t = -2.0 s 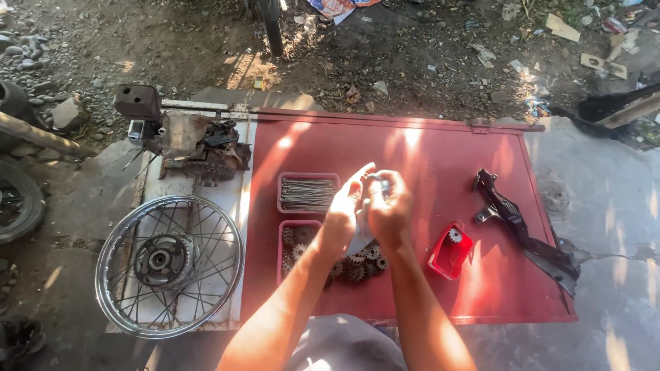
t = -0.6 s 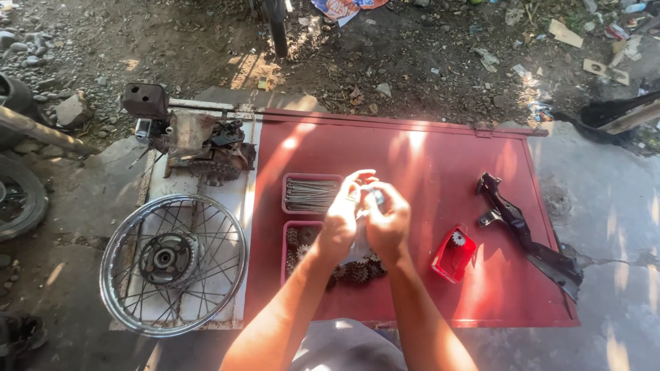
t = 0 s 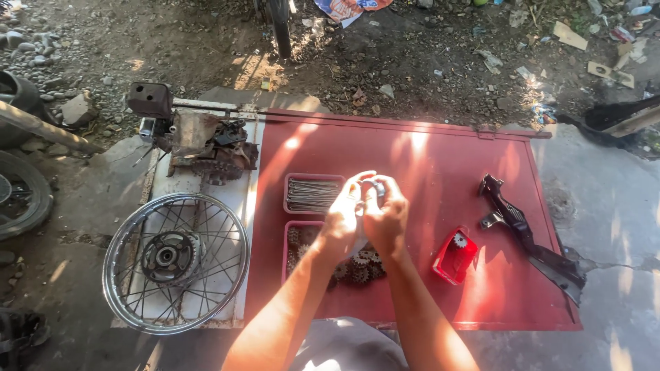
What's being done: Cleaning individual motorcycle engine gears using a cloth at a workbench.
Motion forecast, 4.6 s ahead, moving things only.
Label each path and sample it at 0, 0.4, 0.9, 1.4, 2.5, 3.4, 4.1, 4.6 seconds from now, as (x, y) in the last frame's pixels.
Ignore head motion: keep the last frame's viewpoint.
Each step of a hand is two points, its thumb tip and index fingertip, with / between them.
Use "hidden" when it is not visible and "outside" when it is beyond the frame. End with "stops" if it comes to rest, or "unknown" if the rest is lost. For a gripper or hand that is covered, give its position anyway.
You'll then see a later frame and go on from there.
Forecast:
blue-grey cloth: (371, 201) (359, 201) (367, 198) (390, 208) (366, 208) (356, 199) (366, 196) (370, 194)
left hand: (350, 183)/(366, 171) (336, 177)/(357, 168) (335, 177)/(359, 169) (332, 178)/(361, 170) (361, 193)/(366, 173) (343, 180)/(352, 168) (344, 185)/(357, 171) (354, 183)/(364, 168)
right hand: (366, 192)/(359, 185) (359, 201)/(355, 191) (365, 201)/(360, 190) (395, 194)/(401, 184) (362, 213)/(361, 203) (353, 208)/(344, 196) (361, 203)/(352, 188) (364, 201)/(358, 188)

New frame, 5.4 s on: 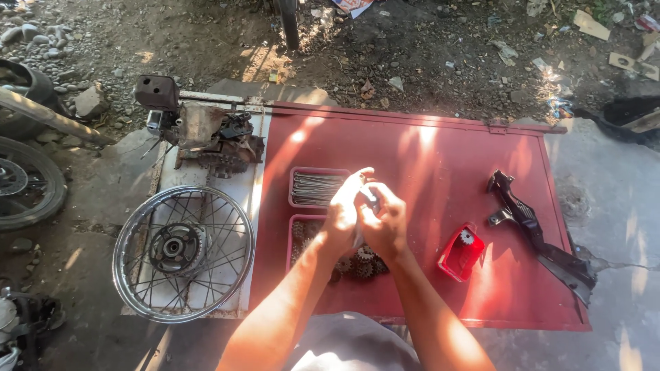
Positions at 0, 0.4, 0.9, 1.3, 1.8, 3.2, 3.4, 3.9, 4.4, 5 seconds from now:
blue-grey cloth: (367, 199) (388, 192) (368, 204) (386, 190) (381, 193) (373, 194) (382, 192) (377, 194) (371, 204) (380, 216)
left hand: (360, 181)/(373, 171) (380, 197)/(387, 179) (365, 187)/(377, 174) (371, 189)/(379, 175) (364, 184)/(377, 169) (341, 171)/(370, 167) (341, 174)/(366, 168) (338, 176)/(364, 170) (337, 175)/(362, 170) (358, 184)/(375, 172)
right hand: (366, 202)/(359, 190) (378, 201)/(376, 190) (376, 197)/(372, 186) (375, 195)/(373, 185) (380, 198)/(377, 177) (369, 195)/(371, 190) (372, 194)/(372, 188) (372, 203)/(371, 193) (368, 209)/(363, 201) (391, 196)/(396, 186)

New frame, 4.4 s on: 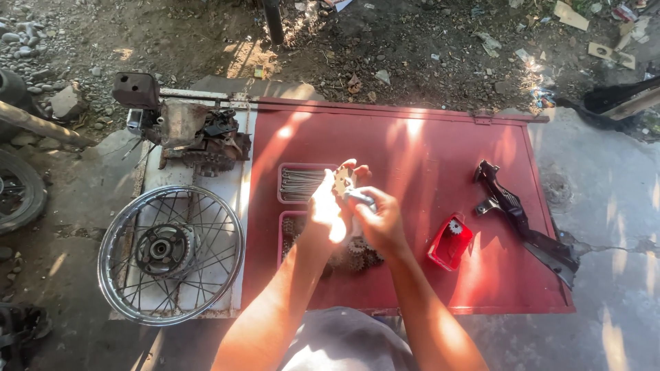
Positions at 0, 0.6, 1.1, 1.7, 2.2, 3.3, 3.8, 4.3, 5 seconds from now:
blue-grey cloth: (360, 198) (369, 211) (368, 190) (382, 200) (389, 198) (360, 192) (395, 179) (370, 192) (361, 174)
small metal sprocket gear: (343, 183) (354, 182) (349, 178) (362, 191) (357, 190) hidden (356, 191) (346, 175) (330, 177)
left hand: (325, 170)/(350, 164) (346, 179)/(363, 166) (336, 168)/(362, 164) (351, 175)/(373, 171) (340, 172)/(366, 168) (341, 173)/(361, 169) (340, 175)/(363, 169) (343, 182)/(354, 158) (312, 166)/(335, 160)
right hand: (358, 204)/(352, 196) (380, 190)/(385, 179) (361, 203)/(376, 175) (395, 181)/(405, 180) (404, 189)/(406, 182) (359, 186)/(364, 182) (410, 163)/(422, 158) (379, 187)/(374, 188) (357, 191)/(378, 170)

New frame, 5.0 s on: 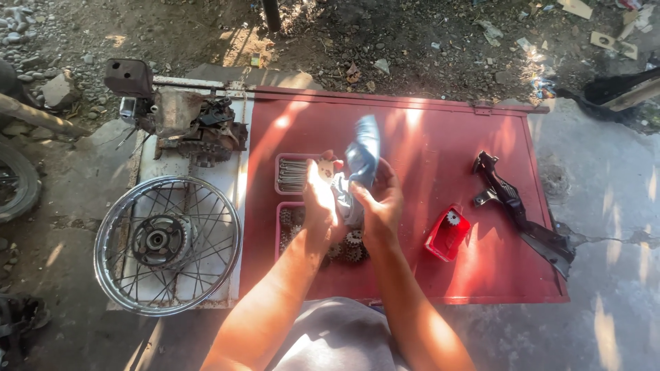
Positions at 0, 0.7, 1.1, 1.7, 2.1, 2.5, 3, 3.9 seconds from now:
blue-grey cloth: (358, 168) (339, 204) (358, 182) (361, 172) (360, 171) (358, 174) (353, 170) (363, 184)
left hand: (308, 159)/(331, 153) (294, 157)/(314, 146) (308, 157)/(334, 150) (332, 180)/(349, 180) (356, 181)/(353, 169) (344, 168)/(359, 168) (333, 164)/(353, 176) (331, 161)/(355, 172)
right hand: (353, 185)/(375, 164) (332, 210)/(343, 173) (356, 183)/(365, 169) (355, 168)/(358, 183) (358, 168)/(360, 175) (353, 166)/(358, 177) (353, 161)/(357, 170) (359, 167)/(359, 177)

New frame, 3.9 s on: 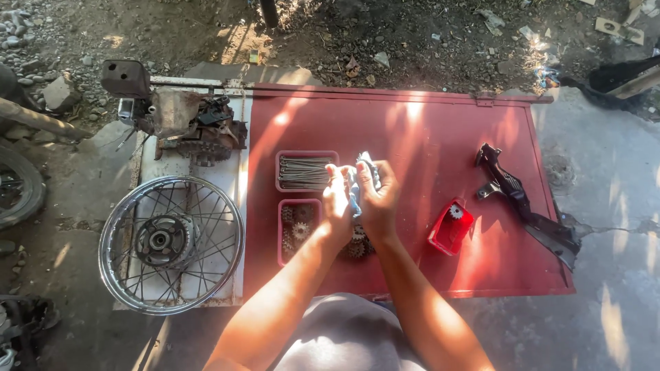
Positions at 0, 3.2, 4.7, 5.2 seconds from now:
blue-grey cloth: (361, 181) hidden (386, 198) (364, 185)
small metal sprocket gear: hidden hidden (366, 193) (359, 175)
left hand: (329, 159)/(353, 170) (359, 173)/(350, 167) (360, 185)/(370, 159) (339, 168)/(362, 164)
right hand: (357, 164)/(357, 174) (352, 169)/(354, 201) (397, 158)/(395, 184) (367, 154)/(371, 180)

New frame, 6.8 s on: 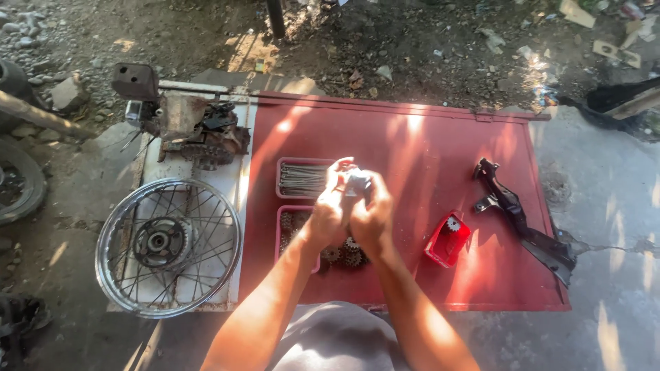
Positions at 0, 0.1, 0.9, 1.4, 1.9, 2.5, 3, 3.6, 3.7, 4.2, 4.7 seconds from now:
blue-grey cloth: (357, 184) (352, 189) (352, 179) (334, 193) (345, 191) (367, 197) (390, 191) (366, 193) (364, 191) (357, 182) (348, 184)
left hand: (346, 184)/(356, 165) (343, 183)/(353, 167) (339, 192)/(342, 175) (324, 195)/(329, 177) (335, 206)/(330, 177) (357, 198)/(349, 175) (382, 202)/(371, 175) (362, 196)/(352, 168) (358, 197)/(348, 167) (349, 196)/(341, 168) (341, 192)/(334, 165)
right hand: (352, 191)/(347, 178) (354, 194)/(346, 180) (350, 191)/(342, 168) (334, 196)/(330, 180) (351, 203)/(341, 178) (362, 202)/(361, 191) (386, 197)/(379, 187) (370, 202)/(355, 187) (365, 200)/(351, 188) (360, 197)/(347, 180) (354, 197)/(342, 178)

